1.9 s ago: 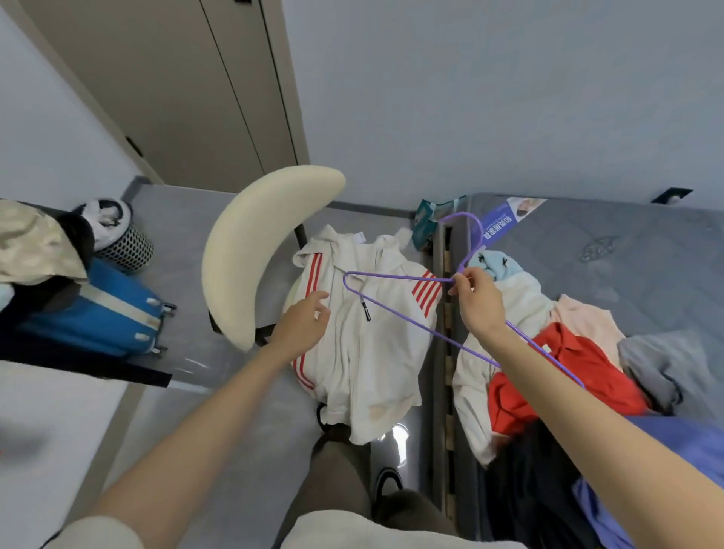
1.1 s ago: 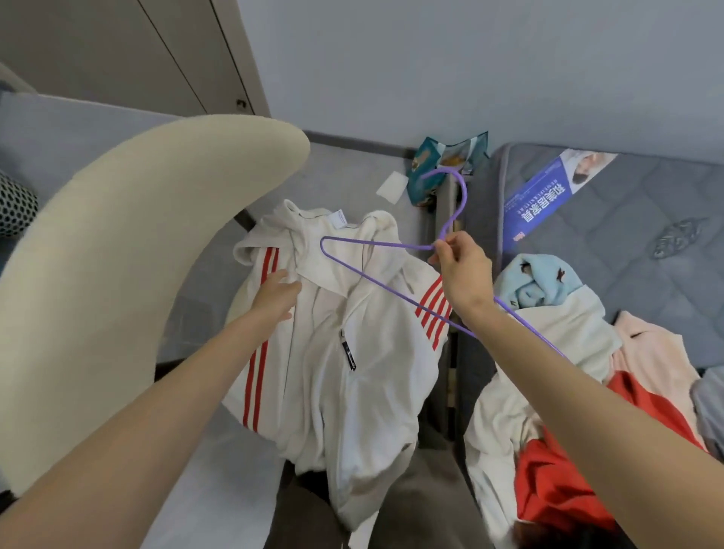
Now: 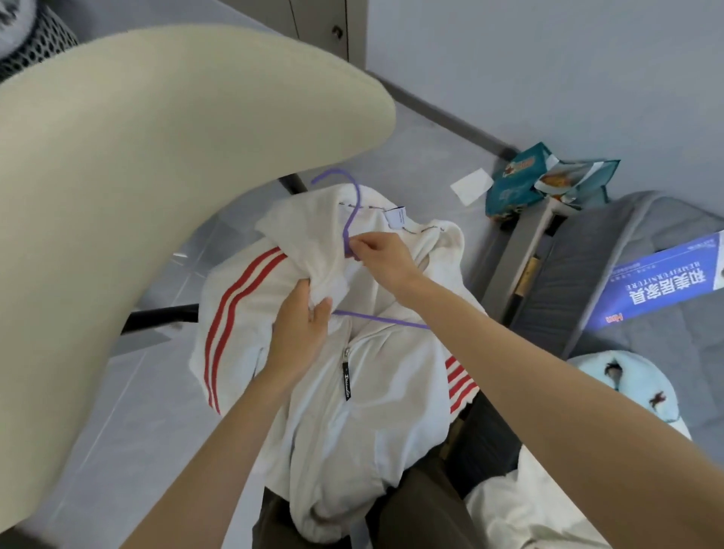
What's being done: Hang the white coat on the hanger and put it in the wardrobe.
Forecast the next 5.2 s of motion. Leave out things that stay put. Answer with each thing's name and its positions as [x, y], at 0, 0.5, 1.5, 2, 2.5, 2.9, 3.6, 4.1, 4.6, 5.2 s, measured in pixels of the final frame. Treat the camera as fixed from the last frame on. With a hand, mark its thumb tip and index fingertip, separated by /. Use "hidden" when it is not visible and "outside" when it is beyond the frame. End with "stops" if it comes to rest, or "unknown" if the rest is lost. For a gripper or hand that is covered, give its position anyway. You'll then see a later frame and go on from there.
white zip jacket with red stripes: [339, 345] [357, 349] [364, 352] [344, 351] [338, 358] [326, 359] [336, 352] [344, 348] [332, 373] outside
purple hanger: [348, 266] [367, 266] [353, 251] [353, 251] [353, 251] [353, 251] [353, 251] [380, 230] [365, 292] outside
left hand: [327, 295]/[324, 281] [372, 321]/[380, 307] [339, 311]/[352, 290] [362, 409]/[342, 384] [323, 402]/[319, 401] [293, 409]/[288, 411] [308, 417]/[293, 411] [324, 351]/[323, 349] [302, 416]/[300, 417] outside
right hand: [354, 242]/[340, 250] [448, 287]/[470, 292] [397, 252]/[387, 243] [359, 375]/[349, 364] [348, 379]/[348, 373] [315, 325]/[317, 322] [357, 239]/[351, 240] [390, 264]/[397, 274] [360, 304]/[380, 325] outside

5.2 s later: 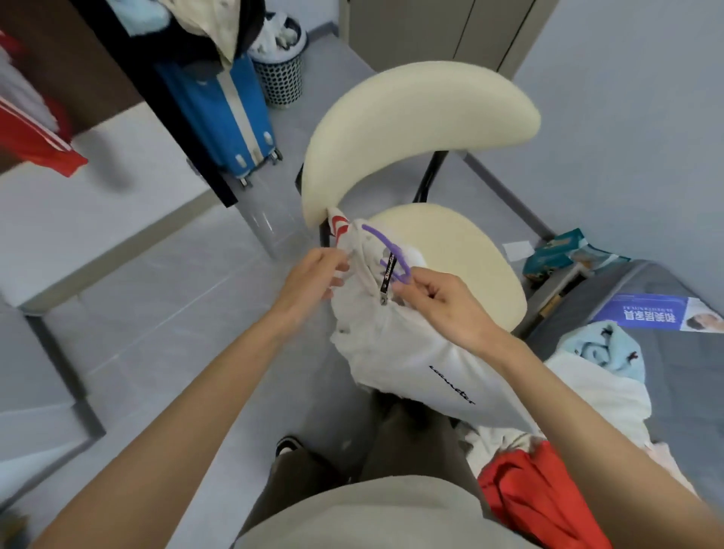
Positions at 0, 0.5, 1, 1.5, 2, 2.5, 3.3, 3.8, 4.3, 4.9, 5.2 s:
white zip jacket with red stripes: [402, 340] [312, 423] [69, 464] outside outside outside outside outside outside outside outside
purple hanger: [402, 275] [226, 381] outside hidden hidden hidden outside hidden hidden outside outside
left hand: [347, 249]/[349, 258] [161, 366]/[125, 384] outside unknown
right hand: [396, 283]/[424, 304] [189, 394]/[253, 420] outside outside unknown

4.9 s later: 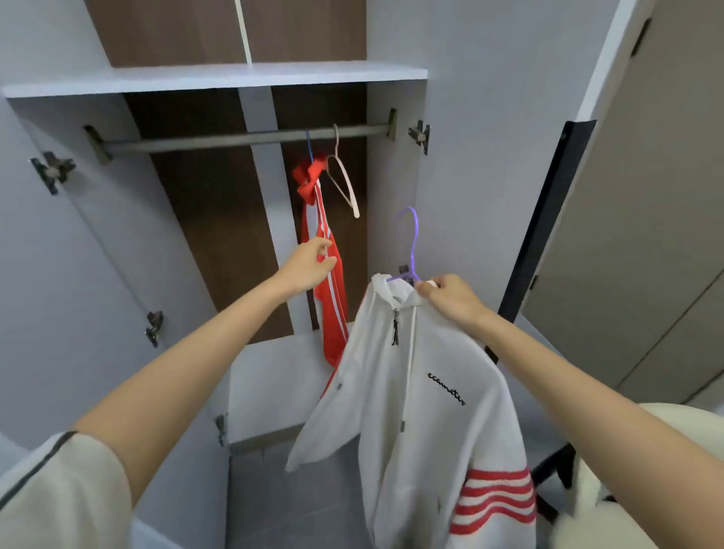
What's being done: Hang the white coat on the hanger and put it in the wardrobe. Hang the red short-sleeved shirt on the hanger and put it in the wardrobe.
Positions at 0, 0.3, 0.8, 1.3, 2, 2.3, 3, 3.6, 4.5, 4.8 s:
white zip jacket with red stripes: [424, 413] [420, 333] [382, 244] [367, 243] [363, 242] [363, 242] [363, 242] [363, 242] hidden hidden
purple hanger: [412, 273] [406, 214] [380, 151] [362, 161] [364, 158] [364, 158] [364, 158] hidden hidden hidden
pale pink hanger: [342, 179] [342, 179] [342, 179] [342, 179] [340, 155] [348, 156] [434, 374] outside hidden hidden
left hand: [339, 254]/[332, 239] [327, 221]/[319, 206] [321, 191]/[314, 167] [322, 184]/[320, 166] [323, 188]/[323, 165] [324, 178]/[321, 148] [401, 339]/[412, 338] outside outside outside
right hand: [420, 283]/[439, 293] [409, 223]/[414, 234] [381, 157]/[384, 166] [366, 168]/[367, 173] [349, 150]/[352, 158] [361, 151]/[363, 161] [467, 370]/[469, 395] outside unknown

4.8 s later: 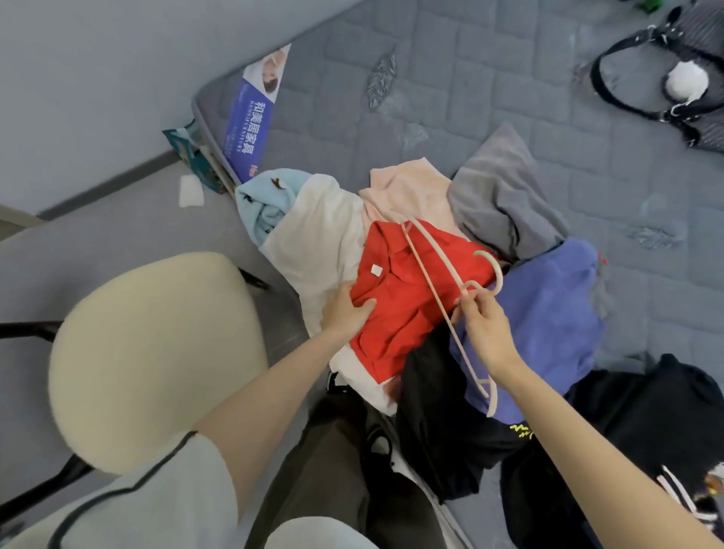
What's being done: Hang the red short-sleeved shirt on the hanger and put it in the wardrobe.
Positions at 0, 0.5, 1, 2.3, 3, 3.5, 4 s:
pale pink hanger: [458, 303] [454, 289] [503, 289] hidden hidden hidden hidden
red short-sleeved polo shirt: [405, 292] [399, 291] [429, 355] hidden outside outside hidden
left hand: [374, 299]/[356, 286] [371, 290]/[368, 288] [424, 325]/[427, 303] unknown
right hand: [466, 294]/[455, 315] [446, 271]/[446, 289] [473, 313]/[478, 293] unknown

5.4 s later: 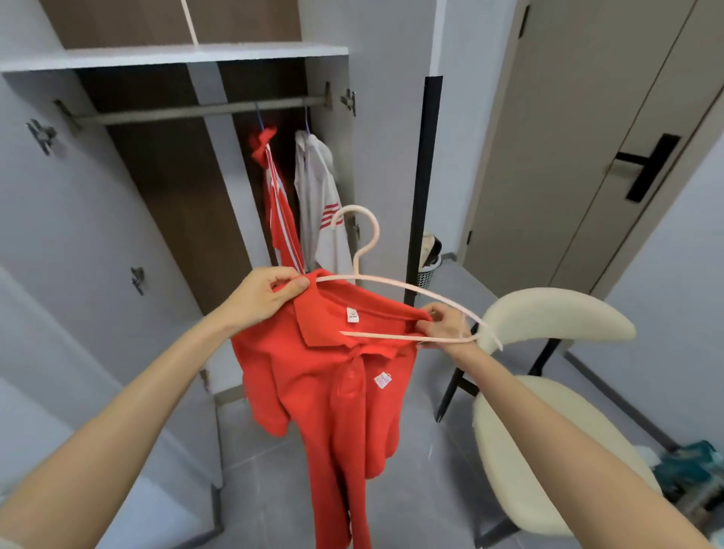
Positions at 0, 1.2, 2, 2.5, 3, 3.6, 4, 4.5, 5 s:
pale pink hanger: [368, 303] [262, 282] [230, 248] [224, 269] [262, 261] [295, 248] [274, 235] [247, 214] [215, 153]
red short-sleeved polo shirt: [334, 374] [209, 347] [221, 319] [242, 345] [255, 334] [300, 337] [298, 341] [279, 302] [243, 236]
left hand: [308, 279]/[309, 295] [234, 260]/[223, 274] [202, 229]/[208, 238] [203, 260]/[196, 275] [240, 257]/[223, 263] [273, 237]/[269, 261] [214, 244]/[225, 257] [189, 217]/[195, 235] [180, 183]/[185, 177]
right hand: [421, 327]/[417, 321] [353, 301]/[334, 299] [273, 288]/[279, 293] [340, 287]/[341, 283] [345, 273]/[352, 272] [330, 240]/[335, 238] [324, 227]/[333, 236] [275, 211]/[274, 212] [231, 164]/[230, 169]

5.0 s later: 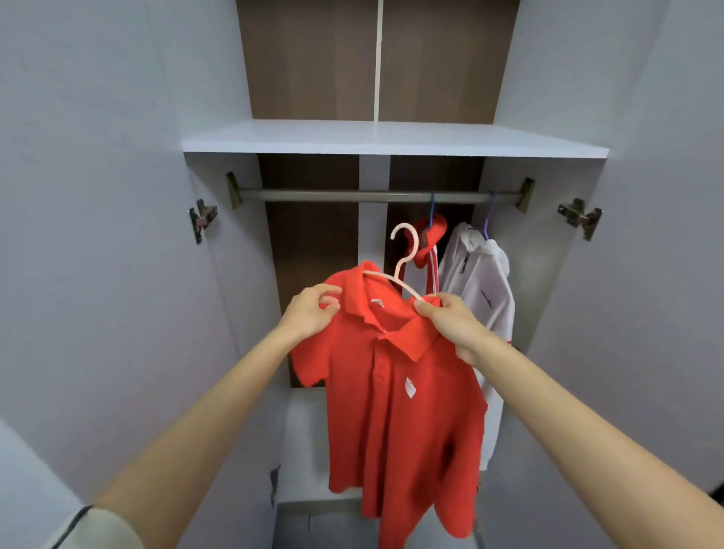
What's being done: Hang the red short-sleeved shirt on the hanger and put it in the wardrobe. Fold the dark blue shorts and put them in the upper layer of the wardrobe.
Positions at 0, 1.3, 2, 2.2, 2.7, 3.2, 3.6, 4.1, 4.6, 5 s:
pale pink hanger: [396, 283] [389, 221] [389, 221] [389, 221] hidden hidden hidden hidden hidden hidden
red short-sleeved polo shirt: [396, 396] [386, 291] [384, 303] [384, 303] [384, 303] hidden hidden hidden hidden hidden
left hand: [334, 306]/[340, 294] [398, 276]/[393, 273] [424, 343]/[431, 338] [478, 433]/[489, 427] outside unknown
right hand: [414, 302]/[410, 306] [397, 240]/[396, 237] [480, 350]/[474, 345] [558, 473]/[552, 461] unknown

